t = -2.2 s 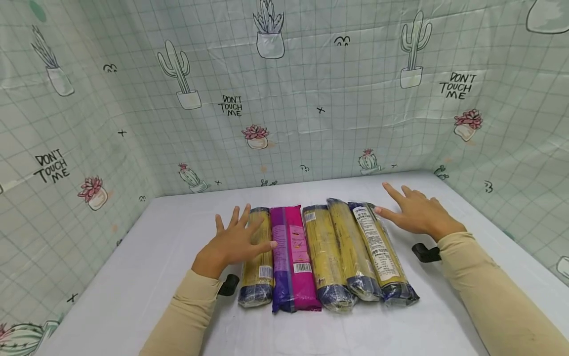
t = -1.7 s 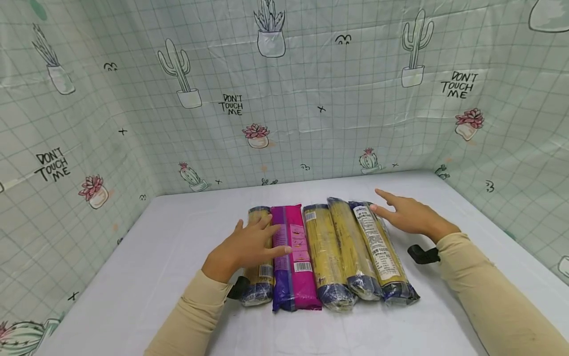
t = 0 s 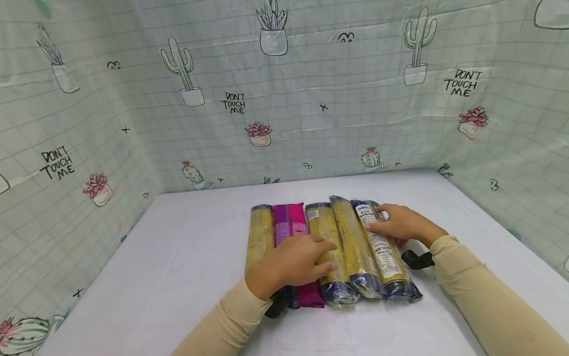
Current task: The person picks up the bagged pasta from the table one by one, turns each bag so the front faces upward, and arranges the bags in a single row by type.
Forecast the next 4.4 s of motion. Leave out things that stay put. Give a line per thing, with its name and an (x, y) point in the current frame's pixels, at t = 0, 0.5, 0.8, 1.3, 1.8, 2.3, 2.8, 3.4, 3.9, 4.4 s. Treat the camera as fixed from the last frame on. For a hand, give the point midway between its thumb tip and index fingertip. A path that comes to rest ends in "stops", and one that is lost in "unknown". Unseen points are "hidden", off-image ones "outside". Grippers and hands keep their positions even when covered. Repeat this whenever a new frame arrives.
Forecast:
blue and yellow spaghetti bag with white back label: (383, 247) (383, 247) (383, 247) (383, 247) (384, 247) (386, 247) (383, 243) (383, 232) (382, 218) (381, 207)
left hand: (339, 255) (358, 262) (366, 258) (377, 259) (382, 268) (384, 268) (383, 268) (384, 257) (385, 234) (383, 222)
right hand: (371, 216) (371, 218) (371, 217) (369, 219) (370, 220) (375, 219) (375, 212) (377, 202) (379, 191) (384, 182)

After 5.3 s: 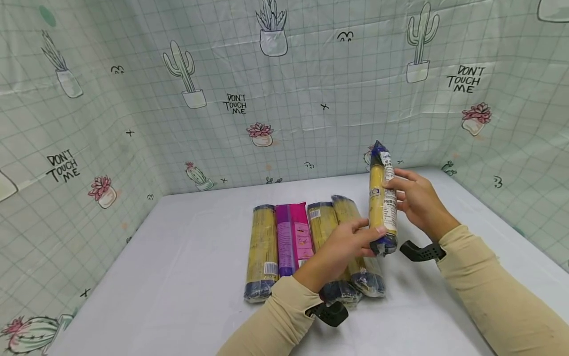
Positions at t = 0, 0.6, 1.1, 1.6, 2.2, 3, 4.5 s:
left hand: (380, 223) (386, 228) (384, 228) (380, 225) (382, 226) (380, 218) (389, 216)
right hand: (388, 175) (384, 174) (382, 174) (380, 173) (376, 176) (369, 187) (383, 180)

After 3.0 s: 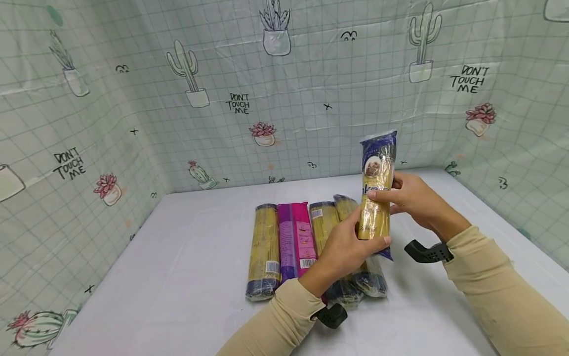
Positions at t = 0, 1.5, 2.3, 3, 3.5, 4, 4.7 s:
blue and yellow spaghetti bag with white back label: (376, 196) (387, 193) (390, 195) (386, 198) (385, 208) (389, 211) (388, 216)
left hand: (382, 217) (391, 216) (395, 217) (389, 220) (394, 231) (395, 226) (389, 226)
right hand: (371, 187) (386, 180) (390, 181) (388, 182) (386, 193) (389, 193) (386, 198)

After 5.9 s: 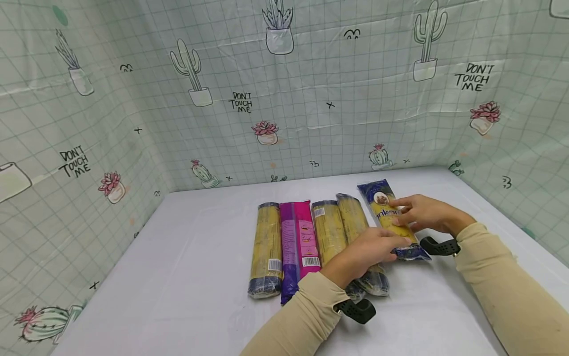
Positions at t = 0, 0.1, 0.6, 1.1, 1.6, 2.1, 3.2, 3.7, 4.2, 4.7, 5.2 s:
clear La Sicilia spaghetti bag with navy ends: (355, 222) (355, 222) (355, 222) (355, 222) (355, 222) (355, 222) (359, 245) (362, 245) (362, 243) (361, 237) (363, 227)
left hand: (407, 241) (408, 242) (407, 241) (382, 228) (372, 238) (367, 253) (360, 273) (361, 271) (362, 268) (361, 265) (359, 255)
right hand: (389, 211) (389, 211) (394, 213) (391, 209) (371, 204) (357, 212) (350, 219) (356, 217) (357, 215) (359, 208) (365, 197)

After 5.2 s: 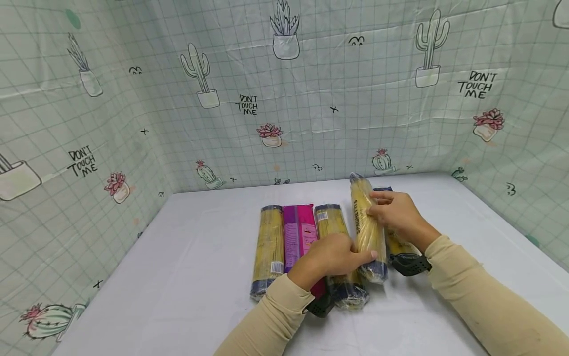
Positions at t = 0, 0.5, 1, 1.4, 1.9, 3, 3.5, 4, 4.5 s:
clear La Sicilia spaghetti bag with navy ends: (368, 228) (369, 218) (370, 209) (369, 205) (371, 202) (382, 198) (387, 196) (386, 198) (385, 206)
left hand: (363, 258) (374, 248) (373, 241) (370, 238) (367, 233) (373, 230) (379, 229) (382, 231) (376, 234)
right hand: (369, 201) (373, 192) (378, 186) (381, 183) (381, 183) (388, 179) (394, 176) stops

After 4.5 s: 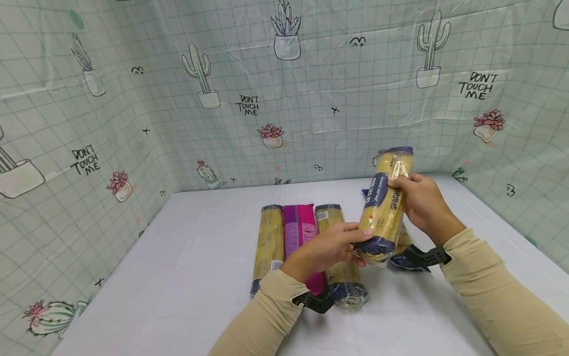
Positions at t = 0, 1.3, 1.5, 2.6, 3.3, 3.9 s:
left hand: (376, 234) (376, 242) (378, 241) (382, 240) (379, 236) (389, 241)
right hand: (392, 175) (382, 179) (381, 179) (380, 183) (385, 179) (386, 180)

